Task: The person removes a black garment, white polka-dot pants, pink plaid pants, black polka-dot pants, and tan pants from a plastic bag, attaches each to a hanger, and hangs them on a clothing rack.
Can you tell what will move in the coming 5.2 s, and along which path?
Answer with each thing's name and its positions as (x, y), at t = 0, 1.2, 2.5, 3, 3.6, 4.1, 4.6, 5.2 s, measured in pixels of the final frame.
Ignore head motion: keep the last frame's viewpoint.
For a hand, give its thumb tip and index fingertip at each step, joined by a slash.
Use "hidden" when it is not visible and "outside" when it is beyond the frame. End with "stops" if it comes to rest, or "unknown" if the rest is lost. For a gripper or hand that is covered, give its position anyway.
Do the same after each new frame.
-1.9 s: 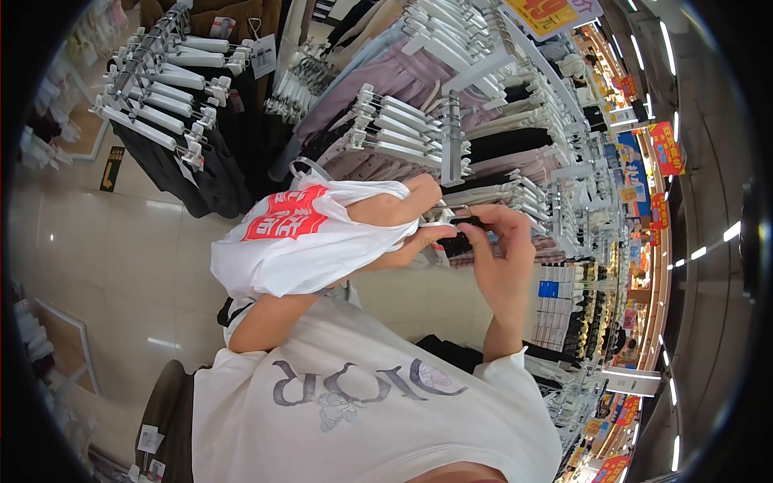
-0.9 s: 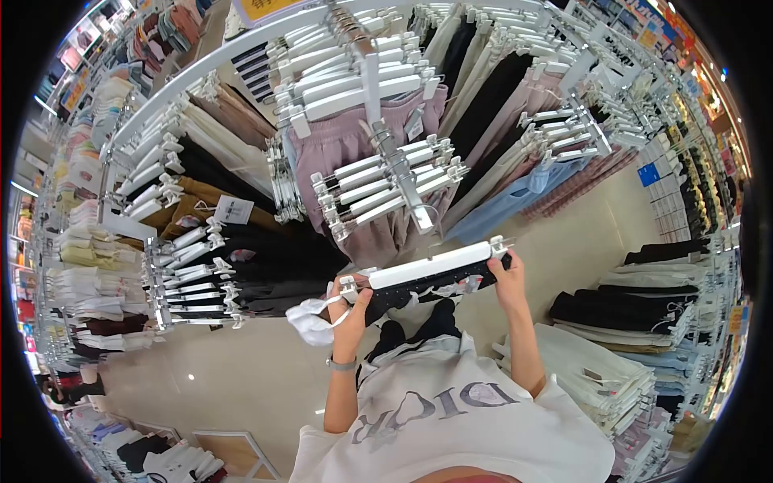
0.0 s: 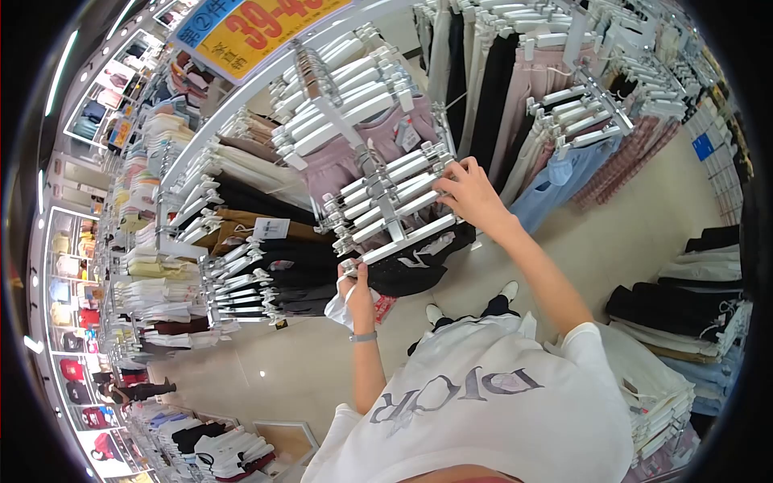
white plastic bag with red logo: (353, 309) (340, 294) (387, 342) (513, 257) (589, 280) (596, 267) (564, 245) (694, 226)
black polka-dot pants: (411, 263) (432, 253) (436, 231) stops
tan pants: hidden hidden hidden hidden hidden (617, 277) (676, 342) (701, 322)
white clip hanger: (405, 243) (407, 223) (404, 215) stops
white clip hanger: (399, 214) (476, 187) (409, 230) stops
left hand: (363, 264)/(358, 262) (362, 249)/(352, 244) (400, 321)/(398, 305) (507, 274)/(514, 247) (601, 277)/(611, 267) (568, 213)/(579, 206) (559, 215)/(556, 193) (692, 285)/(696, 256)
right hand: (446, 201)/(440, 187) (541, 194)/(541, 186) (453, 293)/(446, 290) (492, 290)/(489, 284) (548, 279)/(548, 270) (617, 289)/(618, 276) (692, 406)/(695, 399) (705, 346)/(702, 358)

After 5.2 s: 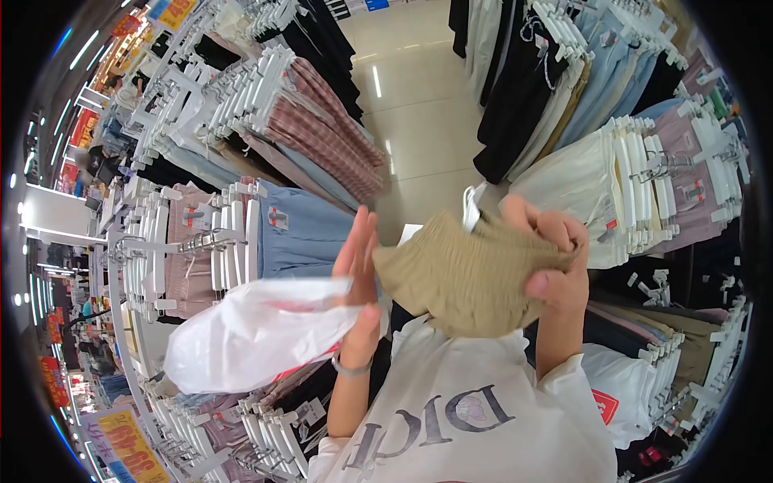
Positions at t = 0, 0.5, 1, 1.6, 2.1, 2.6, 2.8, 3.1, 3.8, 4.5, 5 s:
white plastic bag with red logo: (254, 336) (311, 313) (331, 296) (307, 303) (311, 327) (264, 290) (272, 310) (272, 357) (307, 453) outside outside
tan pants: (471, 275) (482, 266) (469, 276) (407, 243) (424, 241) (450, 240) (444, 238) (438, 266) (379, 459) outside outside
left hand: (373, 313)/(360, 228) (394, 266)/(389, 232) (448, 276)/(436, 247) (373, 256)/(377, 241) (389, 251)/(382, 259) (355, 245)/(342, 230) (352, 264)/(346, 243) (375, 320)/(350, 302) outside outside outside
right hand: (523, 289)/(562, 255) (565, 256)/(569, 241) (485, 210)/(490, 220) (429, 337)/(449, 249) (477, 255)/(471, 226) (532, 209)/(534, 194) (525, 230)/(524, 196) (510, 236)/(516, 196) (362, 391)/(359, 374) outside outside

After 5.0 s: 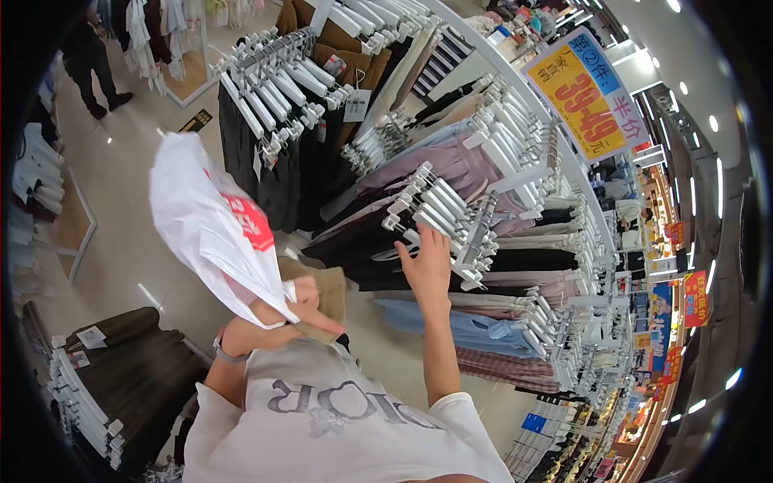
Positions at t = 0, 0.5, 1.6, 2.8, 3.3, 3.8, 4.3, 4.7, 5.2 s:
white plastic bag with red logo: (215, 223) (229, 215) (195, 248) (186, 254) (183, 272) (195, 262) (184, 221) (181, 251) (168, 268)
tan pants: (320, 296) (333, 288) (313, 299) (309, 309) (309, 313) (303, 303) (280, 284) (289, 271) (264, 268)
white clip hanger: (429, 245) (419, 249) (370, 294) (366, 314) (361, 309) (336, 306) (307, 278) (312, 243) (269, 246)
left hand: (319, 329)/(333, 325) (323, 308)/(320, 298) (317, 282)/(316, 272) (317, 306)/(319, 296) (315, 304)/(315, 289) (322, 317)/(313, 292) (249, 237)/(254, 227) (232, 223)/(240, 216) (177, 203)/(199, 212)
right hand: (402, 245)/(420, 226) (397, 248)/(398, 226) (365, 298)/(355, 299) (357, 326)/(378, 314) (345, 329)/(373, 319) (336, 320)/(355, 305) (349, 300)/(343, 297) (307, 315)/(314, 305) (310, 320)/(311, 310)

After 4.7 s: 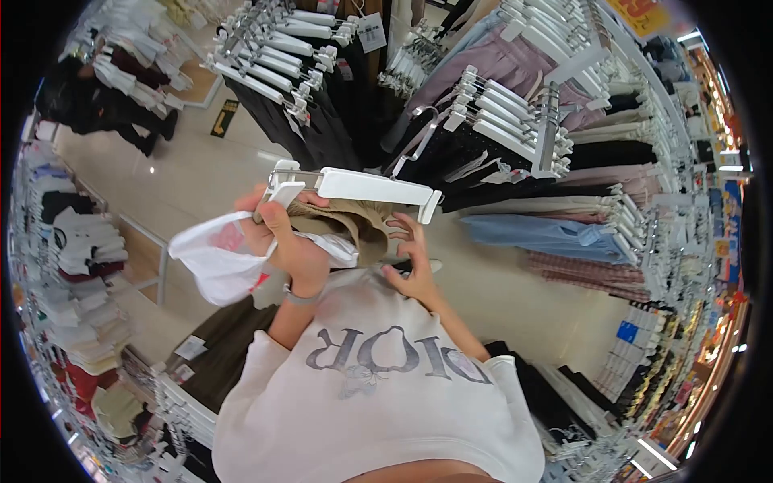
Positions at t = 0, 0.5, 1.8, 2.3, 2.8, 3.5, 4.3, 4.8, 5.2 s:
white plastic bag with red logo: (223, 256) (222, 273) (275, 234) (239, 245) (258, 219) (277, 248) (297, 253) (332, 185) (378, 151)
tan pants: (350, 227) (324, 231) (466, 205) (429, 239) (444, 242) (441, 235) (424, 239) (478, 235) (488, 211)
white clip hanger: (368, 188) (330, 207) (402, 228) (400, 229) (417, 242) (419, 250) (421, 243) (483, 211) (509, 199)
left hand: (263, 206)/(273, 193) (207, 209)/(234, 206) (404, 251)/(405, 204) (400, 228)/(390, 221) (417, 246)/(412, 233) (424, 259)/(414, 238) (424, 255)/(414, 217) (411, 180)/(408, 153) (433, 158)/(435, 149)
right hand: (385, 262)/(390, 250) (390, 267)/(389, 255) (414, 262)/(423, 259) (459, 275)/(452, 262) (460, 263)/(462, 252) (453, 275)/(452, 266) (439, 261)/(449, 241) (532, 249)/(536, 238) (547, 243)/(550, 235)

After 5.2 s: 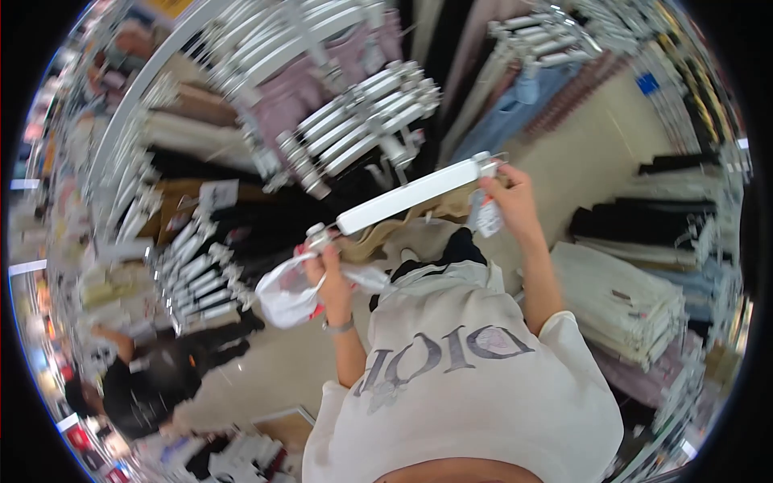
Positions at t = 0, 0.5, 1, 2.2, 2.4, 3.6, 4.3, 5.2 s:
white plastic bag with red logo: (296, 290) (283, 296) (340, 377) outside outside (407, 480) (444, 444) (343, 269)
tan pants: (405, 227) (444, 208) (447, 185) (332, 385) (350, 406) (379, 429) (415, 417) (415, 417)
white clip hanger: (408, 197) (399, 215) (431, 261) (309, 449) (311, 467) outside outside hidden
white clip hanger: hidden hidden outside outside outside outside (410, 471) (400, 217)
left hand: (329, 245)/(325, 234) (335, 254)/(339, 242) (385, 325)/(379, 301) outside outside outside (405, 470)/(414, 466) (336, 255)/(280, 207)
right hand: (479, 183)/(476, 168) (483, 183)/(478, 167) (464, 160)/(447, 162) (256, 450)/(266, 444) (261, 473)/(273, 465) outside outside/(422, 475) (463, 191)/(449, 185)

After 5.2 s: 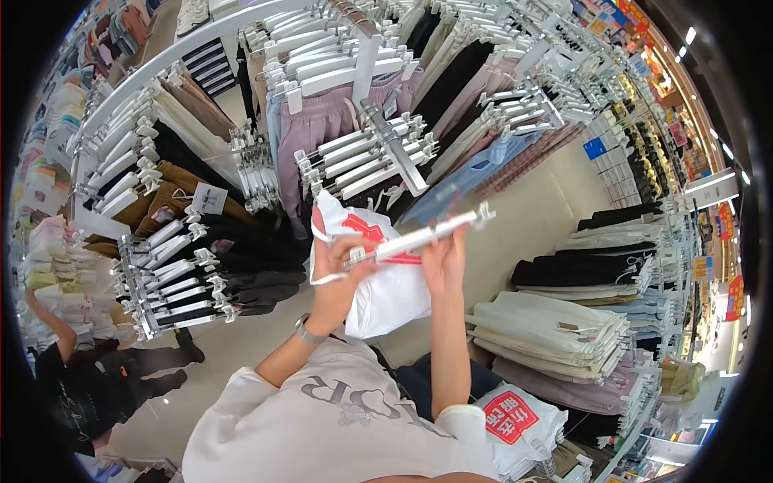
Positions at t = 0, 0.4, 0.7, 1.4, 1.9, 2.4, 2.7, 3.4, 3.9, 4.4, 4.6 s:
white plastic bag with red logo: (374, 275) (375, 269) (384, 270) (541, 284) (589, 303) (611, 312) (601, 311) hidden hidden (605, 309) (605, 309)
white clip hanger: (417, 238) (424, 220) (430, 211) hidden hidden hidden hidden hidden hidden hidden hidden
left hand: (370, 262)/(316, 212) (360, 242)/(323, 218) (362, 266)/(368, 267) (559, 294)/(551, 292) (628, 310)/(628, 310) (644, 326)/(643, 327) (627, 321)/(629, 324) (622, 181)/(620, 180) (608, 144)/(607, 145) (622, 147)/(620, 144) (633, 168)/(630, 164)
right hand: (463, 223)/(452, 218) (444, 209)/(433, 207) (440, 207)/(431, 201) (561, 301)/(561, 298) (619, 323)/(614, 323) (635, 339)/(630, 337) (624, 337)/(621, 341) (637, 225)/(637, 226) (610, 159)/(612, 160) (623, 196)/(626, 197) (625, 223)/(628, 223)

